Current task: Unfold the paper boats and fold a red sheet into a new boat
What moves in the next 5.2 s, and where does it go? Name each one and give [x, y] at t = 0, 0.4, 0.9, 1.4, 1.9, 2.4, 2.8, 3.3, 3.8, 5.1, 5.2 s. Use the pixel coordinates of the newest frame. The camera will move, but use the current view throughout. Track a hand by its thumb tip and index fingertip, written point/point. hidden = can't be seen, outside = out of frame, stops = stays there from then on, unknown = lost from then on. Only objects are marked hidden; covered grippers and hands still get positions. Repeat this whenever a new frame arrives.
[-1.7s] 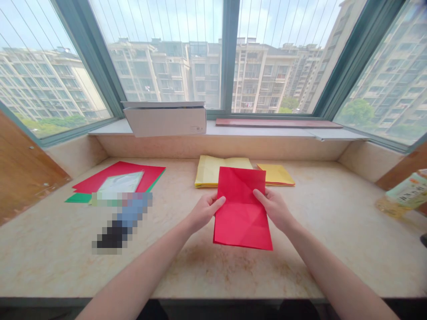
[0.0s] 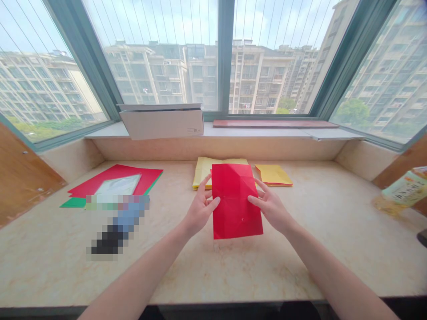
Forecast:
creased red paper sheet: [236, 201] [238, 202] [239, 215] [242, 212] [234, 198] [238, 195] [237, 196] [239, 205] [235, 200] [233, 221] [233, 225]
left hand: [222, 197]/[212, 176] [227, 201]/[232, 197] [226, 202]/[228, 196] [231, 211]/[234, 205] [226, 199]/[223, 196] [231, 204]/[236, 206] [225, 201]/[231, 226] [234, 215]/[235, 221] [228, 206]/[221, 227] [227, 204]/[229, 210] [225, 203]/[225, 215]
right hand: [250, 196]/[250, 179] [250, 197]/[244, 190] [250, 207]/[244, 202] [249, 203]/[248, 198] [259, 188]/[251, 177] [255, 189]/[247, 188] [258, 189]/[245, 197] [256, 190]/[244, 191] [251, 195]/[241, 196] [246, 203]/[244, 213] [245, 205]/[245, 217]

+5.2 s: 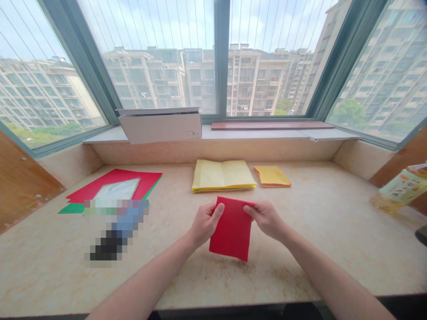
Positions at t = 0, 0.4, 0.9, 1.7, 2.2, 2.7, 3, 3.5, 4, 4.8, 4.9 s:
creased red paper sheet: [232, 228] [232, 231] [232, 233] [237, 205] [230, 194] [229, 201] [224, 190] [216, 203] [223, 206] [219, 208] [220, 208]
left hand: [224, 205]/[225, 218] [220, 204]/[218, 221] [218, 204]/[217, 224] [231, 209]/[235, 234] [226, 204]/[231, 228] [221, 198]/[223, 210] [215, 194]/[210, 183] [220, 211]/[216, 184] [206, 198]/[223, 199] [218, 210]/[228, 203] [221, 211]/[226, 203]
right hand: [244, 207]/[244, 219] [243, 211]/[244, 223] [242, 212]/[243, 223] [245, 198]/[240, 208] [242, 201]/[238, 215] [237, 200]/[233, 192] [230, 191]/[230, 181] [220, 223]/[216, 199] [237, 202]/[229, 193] [229, 212]/[225, 195] [231, 210]/[226, 195]

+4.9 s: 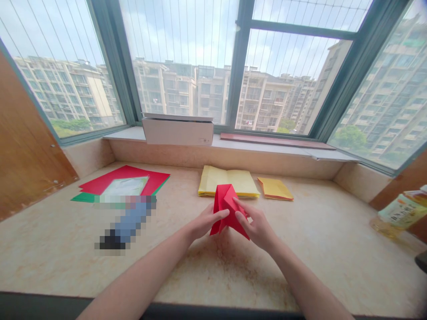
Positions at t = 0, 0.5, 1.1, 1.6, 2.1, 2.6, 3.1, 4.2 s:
creased red paper sheet: [228, 210] [231, 204] [235, 200] [241, 212] [245, 221] [241, 221] [251, 218] [245, 258]
left hand: [229, 212]/[234, 206] [214, 199]/[220, 200] [221, 200]/[223, 195] [211, 196]/[219, 190] [243, 245]/[247, 249] [240, 242]/[247, 237] [233, 217]/[240, 211] [233, 226]/[236, 221]
right hand: [238, 212]/[233, 198] [256, 201]/[253, 188] [261, 198]/[255, 192] [266, 227]/[263, 228] [265, 243]/[256, 244] [254, 232]/[252, 222] [272, 223]/[269, 226] [256, 223]/[256, 217]

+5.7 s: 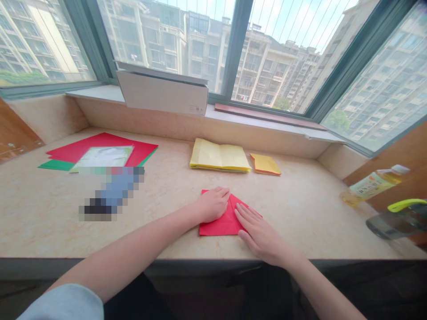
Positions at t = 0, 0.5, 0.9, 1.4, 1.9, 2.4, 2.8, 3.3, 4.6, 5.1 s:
creased red paper sheet: [228, 215] [225, 219] [228, 214] [225, 207] [223, 168] [231, 169] [230, 172] [231, 169] [232, 194] [241, 190]
left hand: [228, 205]/[229, 204] [228, 200]/[233, 190] [226, 189]/[224, 193] [226, 187]/[226, 192] [217, 169]/[216, 163] [229, 183]/[229, 177] [230, 186]/[232, 180] [228, 181]/[228, 171] [224, 184]/[230, 177] [223, 178]/[228, 166]
right hand: [240, 235]/[233, 212] [242, 212]/[239, 200] [241, 194]/[236, 188] [234, 182]/[233, 171] [230, 197]/[218, 183] [230, 189]/[232, 185] [235, 184]/[236, 175] [236, 184]/[238, 180] [242, 180]/[246, 164] [249, 175]/[258, 158]

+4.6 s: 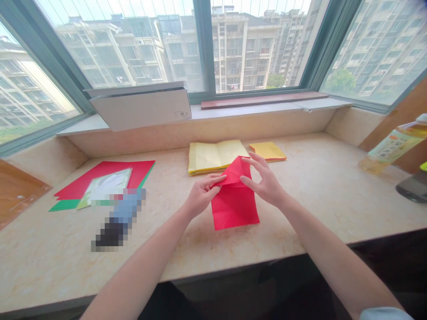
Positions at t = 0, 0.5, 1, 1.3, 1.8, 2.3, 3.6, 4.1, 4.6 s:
creased red paper sheet: [234, 196] [242, 189] [232, 193] [227, 190] [229, 189] [236, 176] [226, 192] [227, 201] [225, 203]
left hand: [223, 187]/[228, 178] [218, 183]/[222, 167] [214, 178]/[223, 175] [214, 178]/[216, 175] [215, 181]/[218, 179] [214, 178]/[219, 169] [201, 175]/[203, 167] [220, 194]/[221, 198] [215, 190]/[219, 192]
right hand: [241, 179]/[242, 160] [247, 171]/[254, 150] [248, 170]/[244, 163] [248, 173]/[244, 172] [254, 171]/[251, 167] [265, 160]/[266, 157] [238, 178]/[234, 177] [236, 186]/[229, 185] [235, 186]/[226, 185]

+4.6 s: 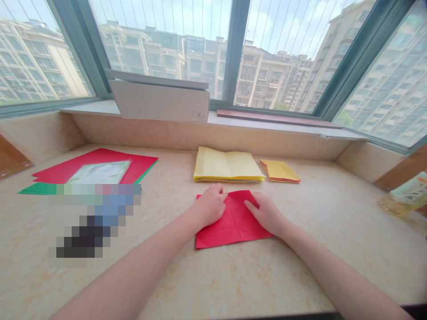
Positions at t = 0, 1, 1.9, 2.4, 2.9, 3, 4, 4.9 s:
creased red paper sheet: [232, 220] [228, 222] [229, 222] [226, 223] [227, 222] [226, 222] [227, 223] [231, 232]
right hand: [247, 201]/[237, 199] [251, 214]/[229, 203] [244, 208]/[229, 197] [240, 212]/[226, 202] [242, 211]/[227, 203] [241, 212]/[227, 204] [247, 223]/[239, 221] [265, 207]/[252, 205]

